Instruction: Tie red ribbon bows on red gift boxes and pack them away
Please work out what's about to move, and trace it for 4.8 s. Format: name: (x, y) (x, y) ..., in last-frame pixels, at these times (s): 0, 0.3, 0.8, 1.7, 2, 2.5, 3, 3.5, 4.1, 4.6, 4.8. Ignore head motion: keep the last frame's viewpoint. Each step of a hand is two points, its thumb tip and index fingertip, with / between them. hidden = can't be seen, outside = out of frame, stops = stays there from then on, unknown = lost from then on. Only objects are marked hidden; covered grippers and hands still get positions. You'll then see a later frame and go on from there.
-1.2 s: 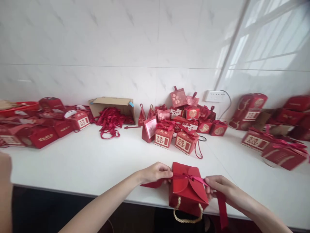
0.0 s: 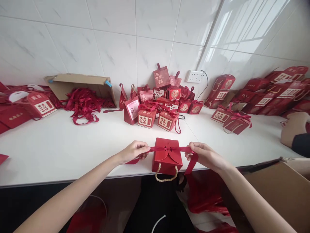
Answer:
left hand: (152, 148)/(146, 156) (155, 146)/(148, 153) (158, 150)/(157, 150) (173, 136)/(170, 134) (166, 141)/(164, 141) (170, 145)/(169, 148) (166, 141)/(170, 149) (162, 139)/(163, 149) (161, 152)/(161, 152) (162, 151)/(157, 155) (158, 149)/(155, 155)
right hand: (190, 147)/(193, 153) (179, 144)/(178, 149) (170, 143)/(164, 143) (169, 145)/(177, 141) (171, 144)/(180, 144) (171, 143)/(175, 145) (173, 149)/(174, 147) (180, 147)/(177, 148) (179, 152)/(185, 161) (179, 149)/(183, 157) (182, 149)/(185, 157)

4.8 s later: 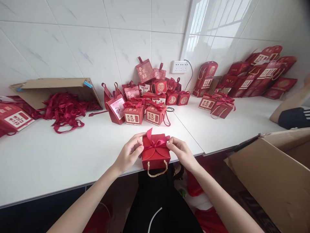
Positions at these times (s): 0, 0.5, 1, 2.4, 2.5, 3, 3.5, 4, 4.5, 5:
left hand: (143, 146)/(142, 152) (151, 145)/(153, 144) (156, 147)/(157, 148) (156, 144)/(160, 141) (156, 143)/(161, 141) (156, 143)/(160, 143) (155, 144)/(160, 143) (155, 144)/(160, 142) (152, 142)/(153, 131) (148, 146)/(140, 156)
right hand: (166, 142)/(172, 149) (149, 129)/(158, 136) (144, 132)/(145, 134) (163, 147)/(166, 143) (163, 154)/(164, 150) (160, 146)/(164, 146) (165, 140)/(164, 145) (168, 142)/(162, 138) (168, 139)/(174, 146) (162, 140)/(172, 148)

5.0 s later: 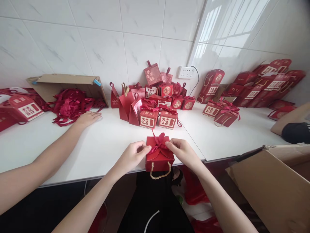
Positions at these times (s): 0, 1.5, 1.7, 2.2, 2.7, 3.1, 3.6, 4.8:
red gift box with gold rope handles and ribbon: (159, 154) (152, 152) (153, 152) (154, 153) (153, 151) (154, 152) (155, 153) (151, 153)
left hand: (151, 146)/(142, 155) (135, 139)/(137, 137) (142, 144)/(142, 138) (143, 138)/(147, 140) (147, 140)/(150, 140) (139, 134)/(143, 138) (147, 139)/(144, 141) (147, 139)/(146, 136)
right hand: (166, 142)/(175, 150) (184, 154)/(181, 167) (177, 149)/(176, 150) (173, 152)/(178, 163) (147, 160)/(140, 160) (183, 156)/(177, 160) (168, 136)/(170, 143) (157, 168)/(160, 132)

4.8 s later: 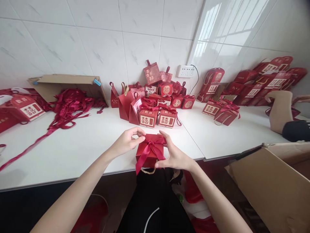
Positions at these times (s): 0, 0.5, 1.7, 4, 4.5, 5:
red gift box with gold rope handles and ribbon: (151, 151) (156, 153) outside hidden hidden hidden
left hand: (146, 138)/(146, 135) (150, 138)/(146, 144) outside outside (241, 171)/(245, 169) (166, 124)/(162, 120)
right hand: (156, 166)/(160, 131) (159, 169)/(167, 133) unknown

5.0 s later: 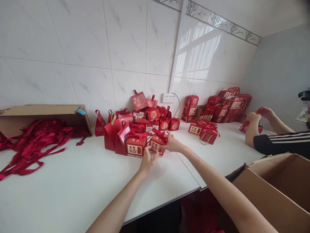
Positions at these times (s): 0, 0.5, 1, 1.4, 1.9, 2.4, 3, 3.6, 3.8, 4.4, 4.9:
red printed gift box with red cord handles and bow: (158, 144) (164, 149) (166, 171) (166, 172) (169, 172) (168, 172) (168, 171) (166, 170) (164, 171) (163, 174) (163, 173)
left hand: (157, 153)/(153, 148) (154, 150)/(152, 146) (161, 154)/(161, 152) (170, 158)/(167, 160) (170, 159)/(167, 162) (170, 159)/(168, 161) (165, 155)/(164, 154) (160, 155)/(155, 161) (158, 156)/(154, 160) (156, 157)/(148, 166) (154, 158)/(150, 168)
right hand: (159, 148)/(165, 132) (171, 154)/(177, 142) (180, 180)/(180, 151) (173, 176)/(175, 167) (166, 179)/(160, 180) (181, 156)/(185, 170) (183, 152)/(187, 164) (175, 155)/(177, 162) (174, 157)/(177, 163) (174, 158)/(179, 168) (173, 160)/(177, 168)

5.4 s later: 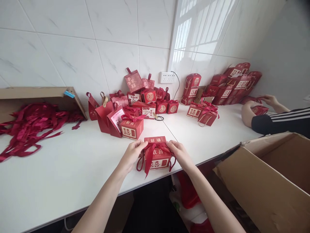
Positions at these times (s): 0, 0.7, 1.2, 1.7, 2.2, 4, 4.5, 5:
red printed gift box with red cord handles and bow: (157, 153) (157, 154) (162, 151) (251, 170) outside hidden hidden hidden
red printed gift box with cream label and bow: (132, 128) (132, 128) (132, 128) (132, 128) (132, 128) (132, 128) (132, 128) (134, 135)
left hand: (150, 142)/(144, 150) (148, 142)/(146, 151) (154, 143)/(148, 153) (234, 175)/(229, 187) (288, 164)/(282, 165) (288, 180)/(283, 164) (156, 147)/(159, 138) (121, 133)/(122, 133)
right hand: (166, 141)/(170, 150) (171, 140)/(171, 147) (165, 163)/(170, 133) (237, 183)/(301, 175) outside unknown

